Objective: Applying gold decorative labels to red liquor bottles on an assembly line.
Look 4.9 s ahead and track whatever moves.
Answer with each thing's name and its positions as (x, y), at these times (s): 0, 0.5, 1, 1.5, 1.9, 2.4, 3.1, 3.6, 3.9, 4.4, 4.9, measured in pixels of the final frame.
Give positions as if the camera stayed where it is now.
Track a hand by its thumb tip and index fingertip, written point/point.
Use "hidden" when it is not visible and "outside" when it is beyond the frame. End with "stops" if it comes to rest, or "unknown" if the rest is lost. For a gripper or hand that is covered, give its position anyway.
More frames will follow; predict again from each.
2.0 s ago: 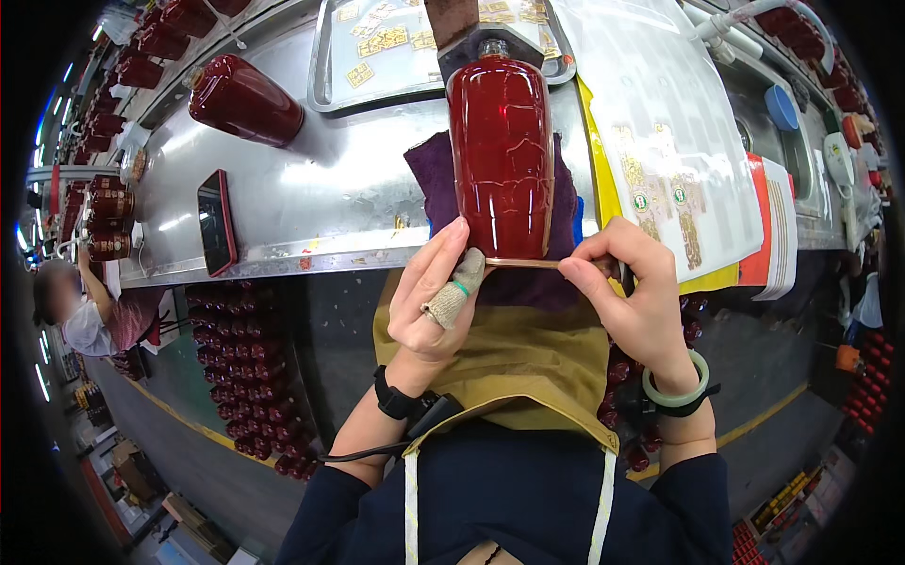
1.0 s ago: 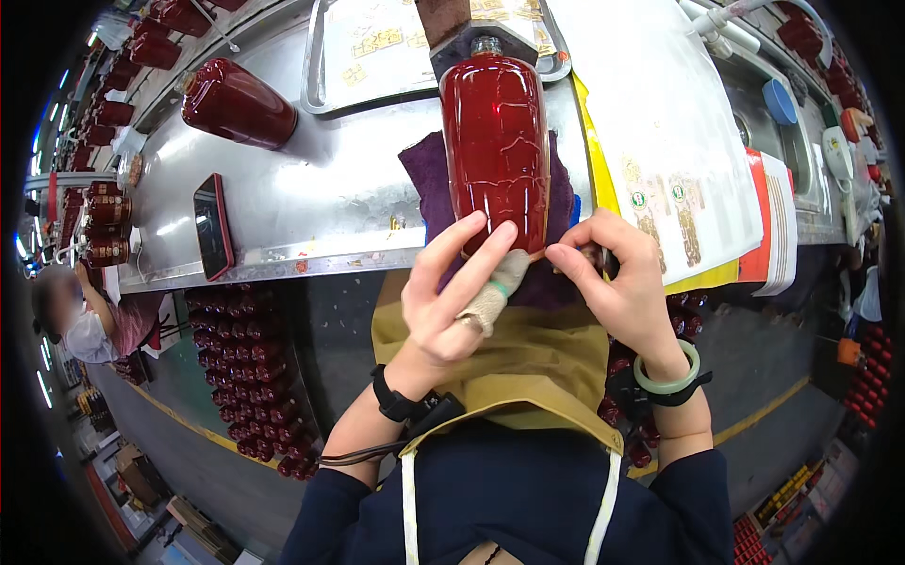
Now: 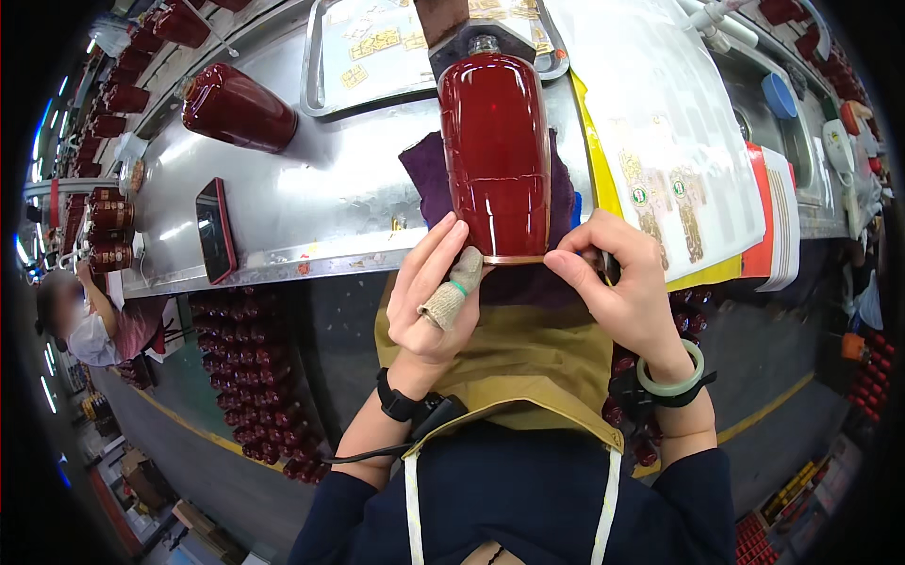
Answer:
thin gold decal strip: (512, 260) (519, 261) (509, 262) (511, 270) (516, 262) (520, 260) (517, 260) (537, 256) (512, 261) (522, 260) (513, 260)
dark green scraper card: (609, 266) (611, 264) (607, 269) (618, 292) (618, 270) (613, 262) stops
left hand: (478, 248)/(467, 255) (477, 264)/(484, 257) (480, 259)/(451, 226) (478, 260)/(453, 230) (474, 255)/(461, 238) (480, 264)/(480, 256) (484, 254)/(473, 236) (497, 263)/(495, 264) (480, 253)/(476, 242) (486, 264)/(483, 243) (479, 250)/(470, 242)
right hand: (550, 259)/(568, 258) (555, 258)/(571, 259) (548, 262)/(565, 261) (545, 291)/(565, 285) (560, 261)/(576, 263) (557, 253)/(573, 256) (552, 258)/(570, 259) stops

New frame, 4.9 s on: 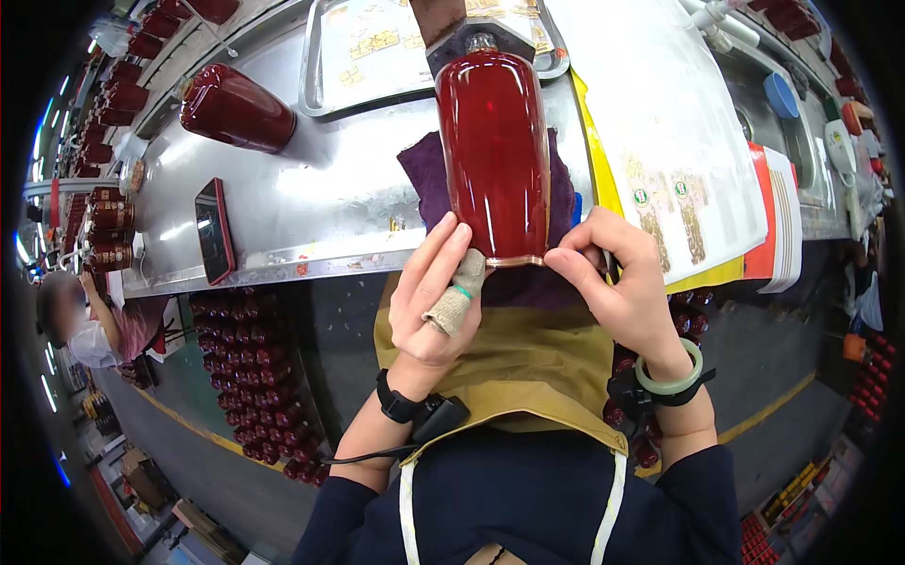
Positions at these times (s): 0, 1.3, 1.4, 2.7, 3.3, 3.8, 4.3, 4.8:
dark green scraper card: (611, 264) (598, 263) (598, 263) (575, 260) stops
left hand: (478, 251)/(468, 243) (483, 262)/(483, 246) (487, 265)/(485, 251) (479, 256)/(480, 251) (477, 256)/(480, 255) stops
right hand: (547, 257)/(566, 258) (538, 253)/(558, 255) (538, 253)/(558, 255) (509, 250)/(550, 252) (514, 252)/(550, 253) (516, 257)/(548, 253) stops

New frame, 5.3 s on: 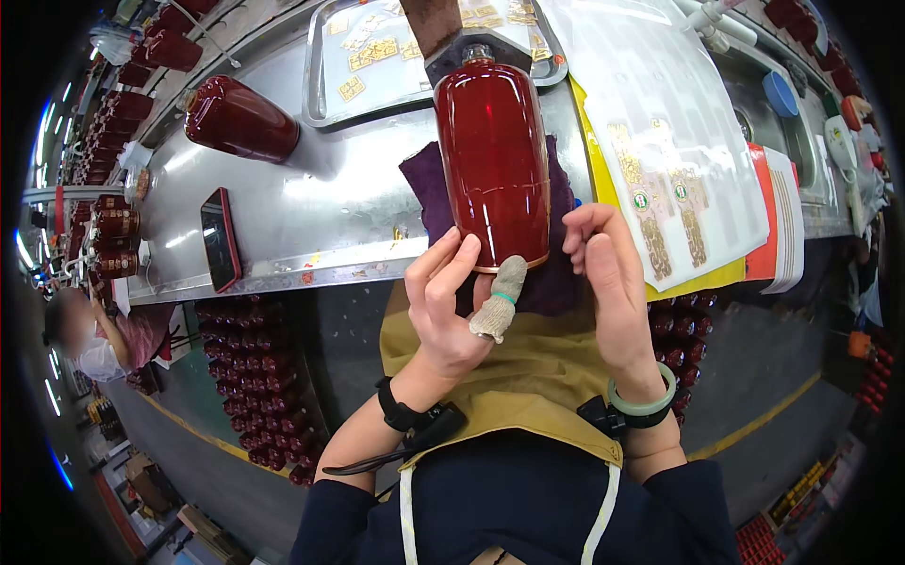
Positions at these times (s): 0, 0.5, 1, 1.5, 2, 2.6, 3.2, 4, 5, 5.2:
dark green scraper card: (594, 260) (610, 257) (560, 280) (551, 274) (554, 267) (554, 268) (557, 271) (570, 275) (582, 259) (638, 224)
left hand: (493, 267)/(472, 237) (530, 264)/(476, 233) (483, 256)/(478, 229) (465, 258)/(459, 246) (497, 252)/(503, 238) (470, 253)/(459, 233) (496, 254)/(498, 244) (475, 256)/(469, 242) (510, 251)/(514, 227) (499, 267)/(461, 210)
right hand: (576, 236)/(567, 228) (616, 228)/(611, 209) (553, 254)/(558, 246) (543, 250)/(548, 242) (545, 242)/(550, 233) (547, 246)/(553, 237) (548, 247)/(553, 237) (561, 247)/(567, 240) (588, 236)/(585, 224) (646, 201)/(635, 195)

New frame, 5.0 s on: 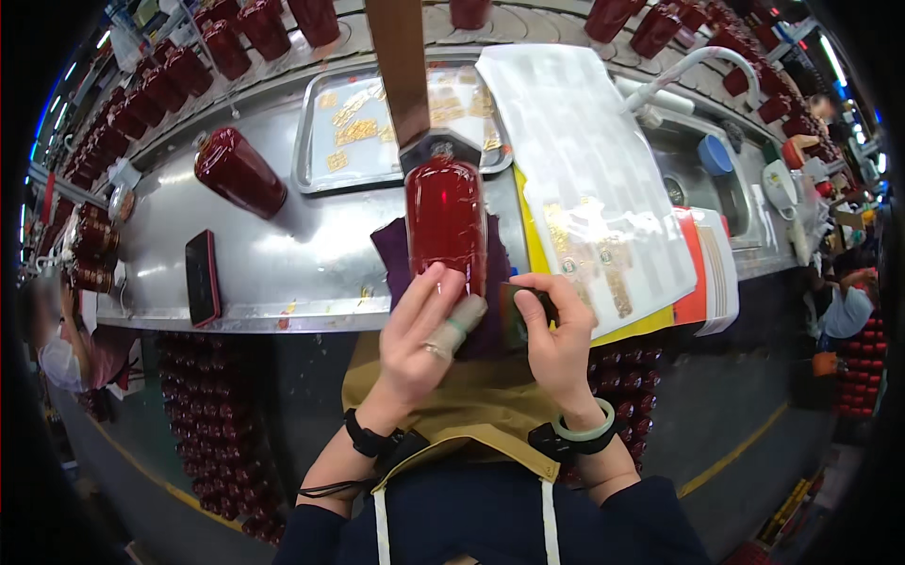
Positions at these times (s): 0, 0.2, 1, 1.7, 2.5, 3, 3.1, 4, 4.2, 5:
dark green scraper card: (519, 312) (564, 282) (557, 178) (547, 113) (521, 181) (510, 190) (511, 189) (522, 207) (518, 222) (525, 211)
gold logo and character decal: hidden hidden (476, 118) (499, 130) (461, 223) (460, 228) (461, 227) (460, 225) (462, 231) (463, 214)
left hand: (460, 307)/(463, 286) (451, 321)/(421, 272) (454, 316)/(419, 244) (460, 317)/(427, 236) (460, 239)/(416, 188) (465, 251)/(427, 196) (466, 252)/(427, 197) (442, 218)/(419, 187) (441, 223)/(419, 192) (428, 201)/(424, 180)
right hand: (523, 294)/(522, 284) (570, 263)/(561, 258) (477, 117)/(479, 113) (513, 108)/(509, 116) (475, 185)/(483, 166) (455, 187)/(465, 173) (456, 183)/(466, 171) (472, 199)/(479, 174) (468, 217)/(482, 177) (476, 200)/(487, 170)

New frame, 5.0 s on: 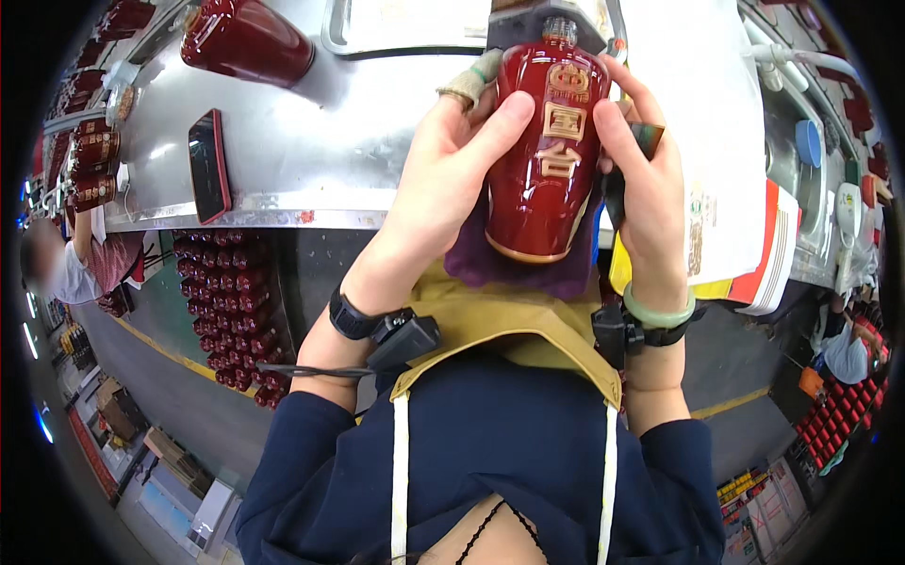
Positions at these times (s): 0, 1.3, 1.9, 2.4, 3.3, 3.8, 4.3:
dark green scraper card: (641, 143) (631, 159) (631, 158) (629, 158) (629, 158) (628, 157) (581, 79)
right hand: (587, 111)/(598, 70) (569, 139)/(597, 81) (571, 135)/(596, 82) (567, 136)/(596, 80) (564, 136)/(595, 83) (563, 134)/(594, 84) (619, 88)/(583, 44)

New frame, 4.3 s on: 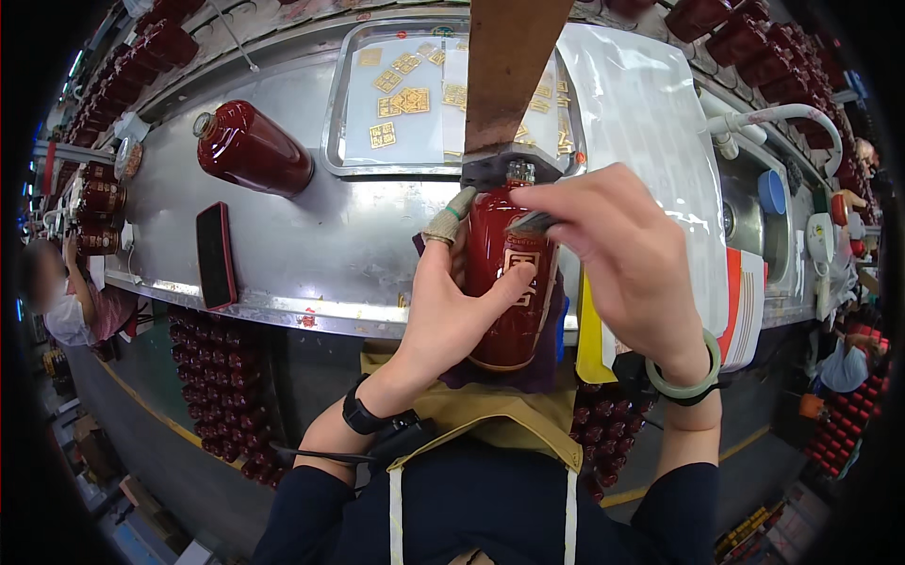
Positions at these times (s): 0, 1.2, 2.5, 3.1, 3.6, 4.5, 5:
dark green scraper card: (534, 223) (604, 229) (598, 221) (551, 260) (496, 291) (576, 263) (564, 288)
left hand: (525, 267)/(479, 195) (508, 269)/(476, 199) (508, 275)/(478, 202) (451, 236)/(480, 209) (406, 224)/(442, 198) (511, 256)/(474, 187) (498, 276)/(473, 196)
right hand: (568, 224)/(535, 195) (615, 230)/(620, 193) (609, 228)/(621, 182) (551, 322)/(531, 308) (522, 314)/(493, 303) (587, 272)/(589, 261) (564, 333)/(548, 323)

